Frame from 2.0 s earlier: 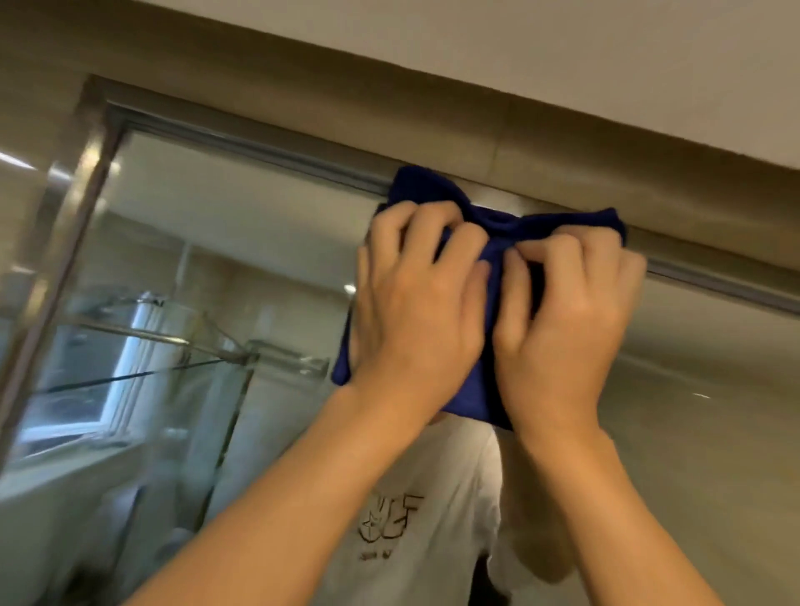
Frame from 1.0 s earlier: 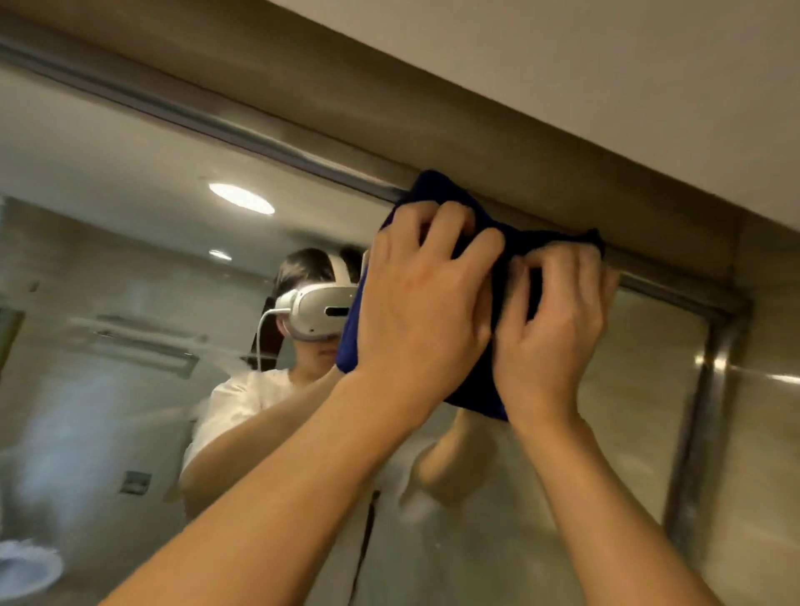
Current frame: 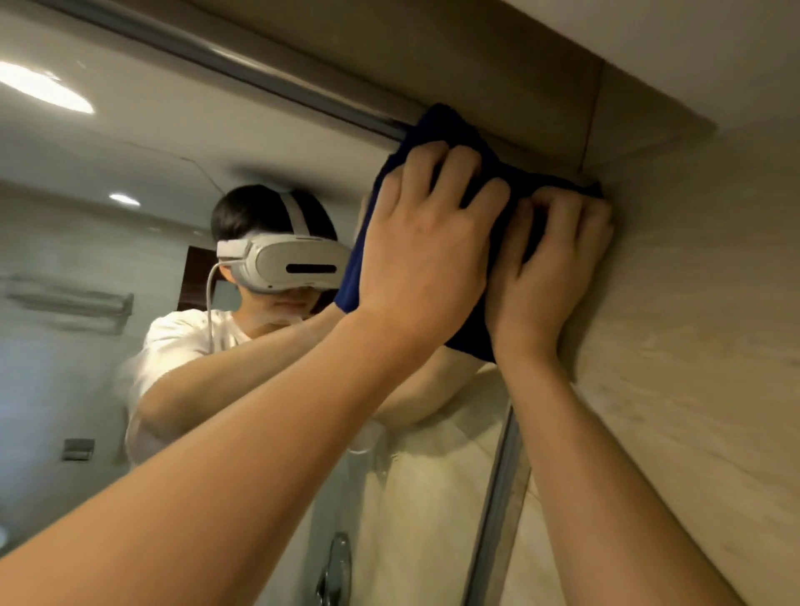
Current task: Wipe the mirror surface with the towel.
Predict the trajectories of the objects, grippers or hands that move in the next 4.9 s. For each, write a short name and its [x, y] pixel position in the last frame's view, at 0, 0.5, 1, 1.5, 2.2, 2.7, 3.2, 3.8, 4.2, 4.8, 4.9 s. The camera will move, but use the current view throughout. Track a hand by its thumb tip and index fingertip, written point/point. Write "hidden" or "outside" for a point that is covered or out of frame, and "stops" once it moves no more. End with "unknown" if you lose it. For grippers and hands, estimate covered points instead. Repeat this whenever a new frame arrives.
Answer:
blue towel: [472, 240] [444, 239] [394, 267] [223, 169] outside hidden hidden outside hidden outside outside
left hand: [490, 215]/[486, 197] [457, 211]/[451, 191] [413, 232]/[406, 208] [204, 112]/[215, 85] outside unknown
right hand: [536, 203]/[534, 206] [508, 201]/[514, 210] [458, 224]/[469, 225] [284, 104]/[312, 120] outside unknown

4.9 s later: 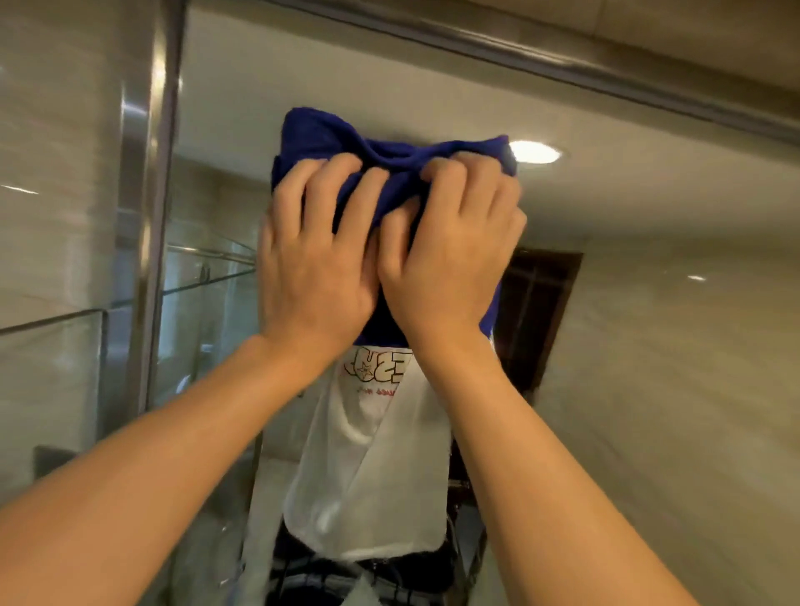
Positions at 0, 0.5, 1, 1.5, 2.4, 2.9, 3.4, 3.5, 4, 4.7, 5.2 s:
blue towel: [388, 235] [415, 241] [655, 270] outside outside outside [728, 343] [677, 329] [427, 286] [257, 279] [285, 273]
left hand: [371, 211]/[360, 169] [397, 211]/[388, 165] [648, 243]/[636, 199] outside outside outside [719, 331]/[711, 284] [669, 318]/[658, 270] [404, 270]/[397, 221] [231, 262]/[219, 216] [269, 254]/[248, 204]
right hand: [411, 202]/[422, 187] [446, 199]/[444, 184] [696, 227]/[696, 213] outside outside outside [757, 317]/[765, 304] [707, 305]/[713, 292] [444, 260]/[454, 241] [272, 260]/[283, 239] [310, 236]/[313, 223]

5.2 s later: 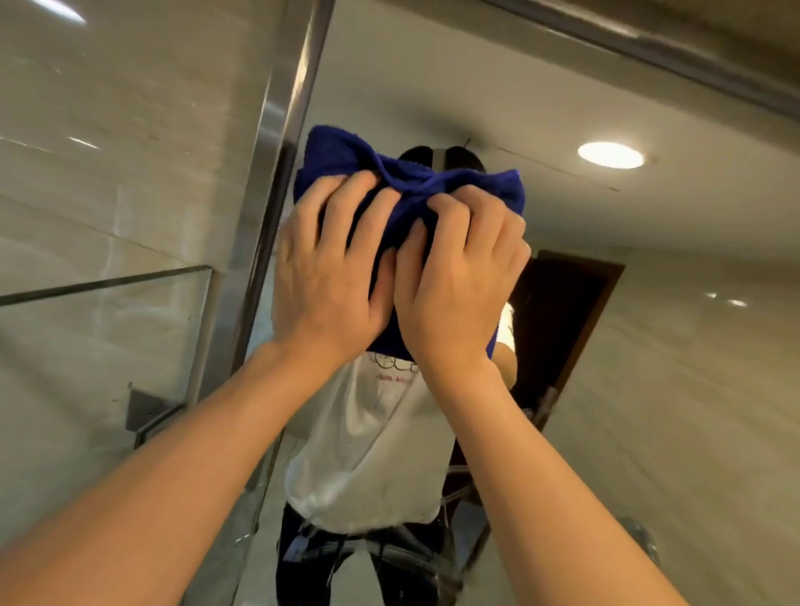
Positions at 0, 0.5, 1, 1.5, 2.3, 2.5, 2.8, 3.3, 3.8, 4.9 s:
blue towel: [400, 252] [444, 322] [583, 367] [767, 416] outside outside outside outside outside [429, 375]
left hand: [388, 231]/[375, 182] [429, 306]/[426, 258] [567, 354]/[561, 307] [767, 406]/[747, 358] outside outside outside outside outside [401, 360]/[408, 326]
right hand: [432, 219]/[435, 207] [478, 292]/[478, 278] [616, 337]/[620, 323] outside outside outside outside outside outside [449, 366]/[457, 344]

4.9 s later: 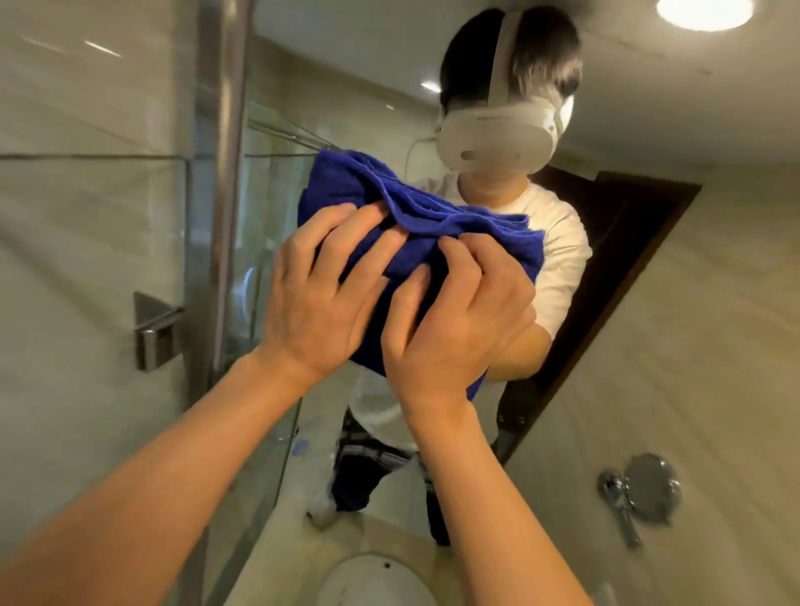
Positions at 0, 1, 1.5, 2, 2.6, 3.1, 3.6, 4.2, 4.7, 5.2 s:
blue towel: [410, 275] [330, 174] [295, 297] [411, 267] [585, 283] [670, 400] outside outside outside outside
left hand: [380, 257]/[387, 216] [307, 148]/[288, 92] [283, 286]/[264, 242] [398, 252]/[385, 202] [577, 262]/[567, 211] [647, 381]/[654, 337] outside outside outside outside
right hand: [432, 264]/[446, 240] [351, 146]/[375, 116] [307, 279]/[315, 274] [431, 240]/[451, 236] [636, 248]/[653, 246] [707, 379]/[724, 373] outside outside outside outside

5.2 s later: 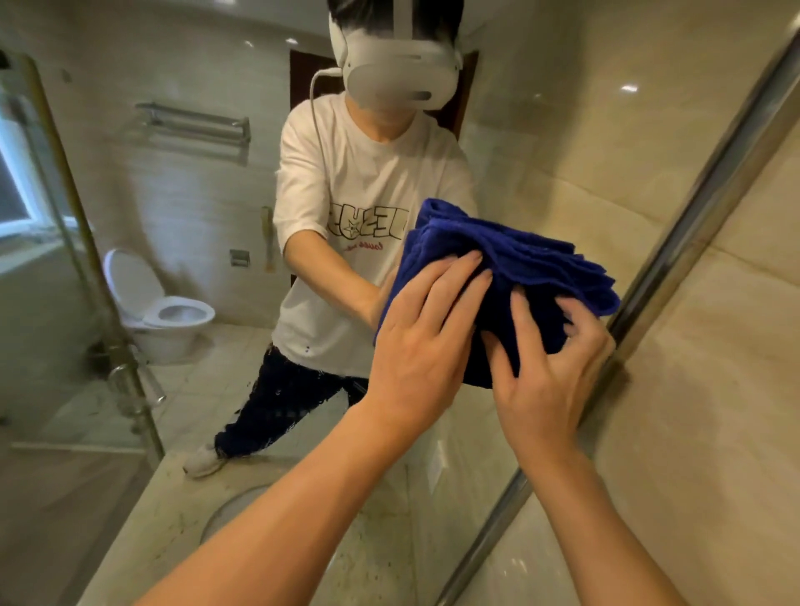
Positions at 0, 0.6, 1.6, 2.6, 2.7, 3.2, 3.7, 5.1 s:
blue towel: [492, 302] [375, 300] outside outside outside outside outside outside
left hand: [459, 306]/[469, 263] [335, 314]/[336, 265] outside outside outside outside outside outside
right hand: [499, 323]/[528, 287] [379, 305]/[396, 291] outside outside outside outside outside outside

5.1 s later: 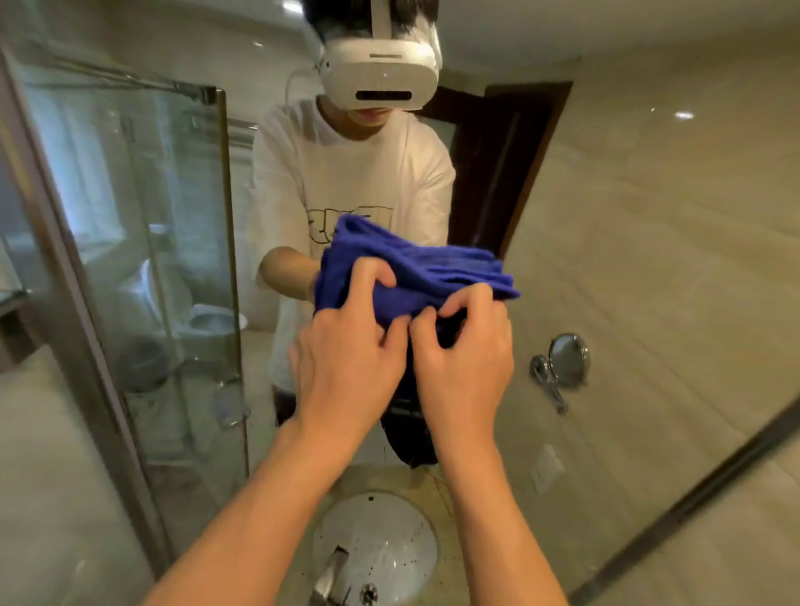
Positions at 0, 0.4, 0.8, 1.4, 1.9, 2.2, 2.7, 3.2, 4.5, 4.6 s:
blue towel: [410, 300] [367, 256] [312, 337] [347, 382] [457, 382] [477, 386] [594, 410] [613, 421] [773, 392] [748, 414]
left hand: [407, 309]/[390, 284] [372, 250]/[341, 219] [317, 338]/[284, 317] [352, 375]/[323, 360] [458, 380]/[447, 355] [464, 394]/[459, 365] [586, 423]/[595, 387] [610, 433]/[621, 401] [766, 413]/[789, 375] [748, 434]/[772, 401]
right hand: [425, 313]/[440, 315] [391, 247]/[413, 249] [334, 337]/[349, 336] [372, 366]/[379, 363] [481, 367]/[498, 345] [509, 379]/[528, 363] [624, 412]/[646, 395] [628, 417]/[664, 402] outside [787, 414]/outside

